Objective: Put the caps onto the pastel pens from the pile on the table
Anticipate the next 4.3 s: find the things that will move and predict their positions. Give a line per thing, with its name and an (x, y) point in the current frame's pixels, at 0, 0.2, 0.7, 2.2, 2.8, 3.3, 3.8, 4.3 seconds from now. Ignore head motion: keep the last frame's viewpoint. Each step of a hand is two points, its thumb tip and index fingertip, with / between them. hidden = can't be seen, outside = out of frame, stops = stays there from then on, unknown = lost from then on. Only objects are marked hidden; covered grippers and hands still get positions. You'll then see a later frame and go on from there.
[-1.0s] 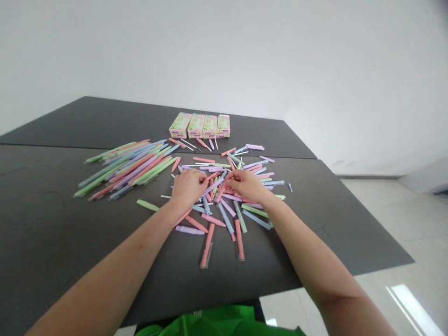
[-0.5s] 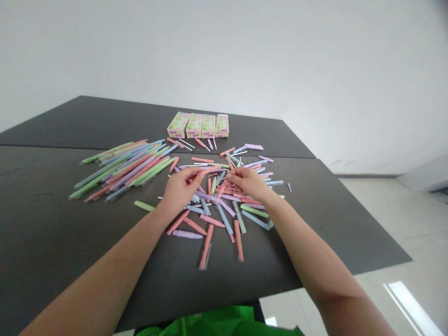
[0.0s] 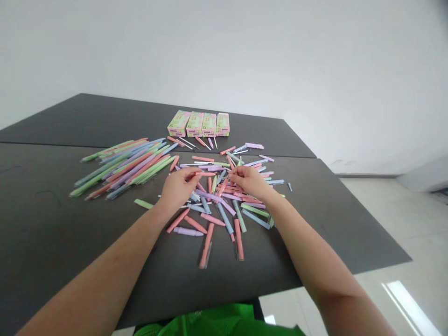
left hand: (200, 176)/(201, 172) (200, 179)/(202, 175) (204, 185)/(212, 179) (215, 180)/(216, 178) (212, 178)/(212, 178) (211, 178)/(211, 179) (212, 180)/(211, 180) (217, 180)/(216, 183)
right hand: (230, 177)/(230, 179) (232, 176)/(229, 176) (229, 190)/(219, 193) (231, 171)/(226, 168) (231, 176)/(225, 178) (235, 180)/(231, 180) (231, 170)/(232, 176) (217, 181)/(216, 185)

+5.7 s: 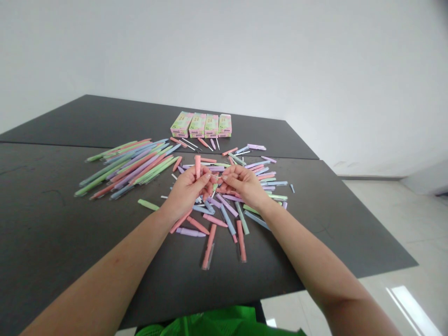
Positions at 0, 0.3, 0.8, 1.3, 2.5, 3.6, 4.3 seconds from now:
pink pen barrel: (198, 168) (198, 168) (195, 168) (199, 169) (207, 175) (205, 183) (206, 184)
right hand: (223, 177)/(225, 176) (223, 175)/(225, 175) (223, 176)/(223, 177) (221, 177)/(222, 179) (226, 175)/(224, 175) (222, 180)/(221, 182) (222, 181)/(219, 184)

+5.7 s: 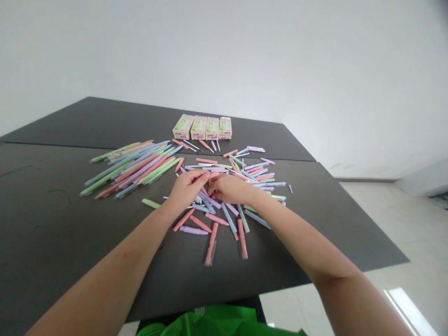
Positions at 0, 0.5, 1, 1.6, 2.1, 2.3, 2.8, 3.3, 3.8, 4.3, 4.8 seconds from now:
pink pen barrel: (209, 175) (209, 177) (209, 176) (210, 179) (212, 182) (211, 182) (213, 185) (210, 181) (211, 184) (207, 176) (202, 173)
white pen refill: hidden hidden (242, 161) (232, 173) (228, 180) (230, 178) (230, 177) (229, 176) (228, 181) (223, 170) (219, 165)
left hand: (209, 175)/(213, 178) (210, 175)/(213, 177) (210, 175)/(213, 177) (217, 181)/(218, 180) (219, 184)/(222, 182) (218, 184)/(222, 182) (221, 189)/(224, 185) (220, 183)/(220, 180) (221, 186)/(222, 185) (217, 179)/(218, 174) (212, 174)/(213, 170)
right hand: (217, 194)/(212, 200) (216, 194)/(215, 197) (248, 160)/(247, 161) (233, 177)/(232, 174) (234, 182)/(227, 181) (237, 179)/(230, 178) (232, 186)/(221, 173) (241, 176)/(240, 161) (232, 179)/(234, 179) (230, 179)/(229, 172) (216, 184)/(212, 187)

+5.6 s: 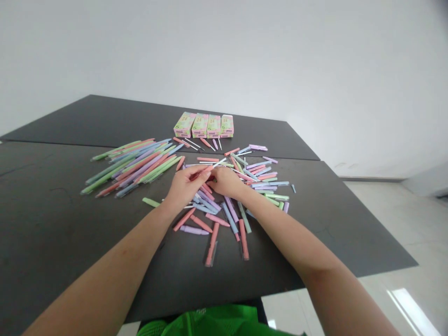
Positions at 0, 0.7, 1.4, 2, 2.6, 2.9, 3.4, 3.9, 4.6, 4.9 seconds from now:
pink pen barrel: (202, 172) (206, 174) (211, 181) stops
white pen refill: (219, 162) (223, 166) (231, 177) (230, 177) (231, 178) (230, 180) (230, 181) (231, 180) stops
left hand: (212, 173)/(213, 168) (216, 175)/(218, 170) (221, 184)/(221, 178) (220, 185)/(221, 178) (219, 185)/(221, 178) (220, 186)/(223, 180) (220, 187)/(224, 181) (219, 186)/(223, 181) stops
right hand: (212, 182)/(208, 182) (231, 171)/(228, 169) (245, 174)/(241, 172) (246, 173)/(242, 172) (244, 176)/(240, 175) (242, 179)/(237, 178) (238, 180)/(236, 180) (239, 179)/(236, 178) (241, 176)/(241, 177) (242, 174)/(241, 175)

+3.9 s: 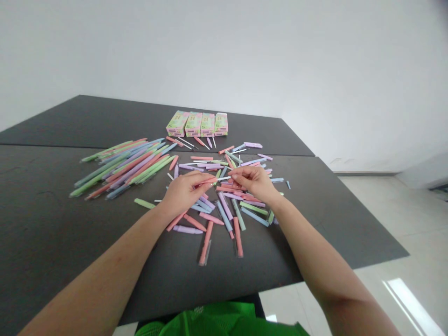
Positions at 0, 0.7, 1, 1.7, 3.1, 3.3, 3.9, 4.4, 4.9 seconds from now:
pink pen barrel: (206, 181) (206, 181) (205, 180) (204, 176) (197, 170) (194, 169) (192, 167) (194, 170) (200, 175)
white pen refill: (224, 178) (225, 177) (224, 175) (222, 170) (215, 163) (212, 161) (210, 158) (212, 161) (217, 169)
pink pen cap: hidden hidden hidden hidden hidden hidden (202, 186) (229, 166) (248, 164)
left hand: (212, 185)/(217, 179) (209, 184)/(218, 178) (209, 183)/(217, 177) (207, 179)/(214, 173) (202, 173)/(209, 166) (199, 170)/(205, 164) (196, 169)/(203, 160) (199, 171)/(205, 163) (204, 176)/(209, 170)
right hand: (231, 177)/(229, 176) (234, 174)/(234, 175) (235, 172)/(234, 173) (221, 188)/(224, 192) (229, 181)/(224, 182) (209, 184)/(205, 185) (205, 189)/(206, 188) (233, 169)/(230, 168) (252, 166)/(249, 164)

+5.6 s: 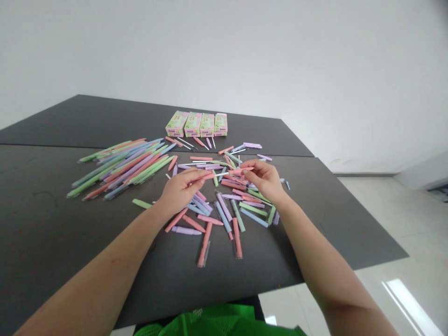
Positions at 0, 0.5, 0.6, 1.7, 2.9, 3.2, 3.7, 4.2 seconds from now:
pink pen barrel: (203, 178) (208, 181) (208, 181) (208, 183) (212, 184) stops
pink pen cap: (241, 171) (233, 176) (233, 176) (233, 178) (231, 181) stops
left hand: (205, 180)/(213, 175) (208, 184)/(217, 179) (208, 185)/(218, 179) (212, 186)/(220, 180) (213, 187)/(222, 181) (213, 188)/(223, 182) (211, 186)/(220, 180) (211, 186)/(220, 180)
right hand: (243, 171)/(241, 170) (232, 179)/(230, 178) (231, 180)/(229, 178) (230, 182)/(229, 179) (229, 182)/(227, 183) (230, 178)/(232, 194) (232, 183)/(231, 180) (232, 184)/(229, 183)

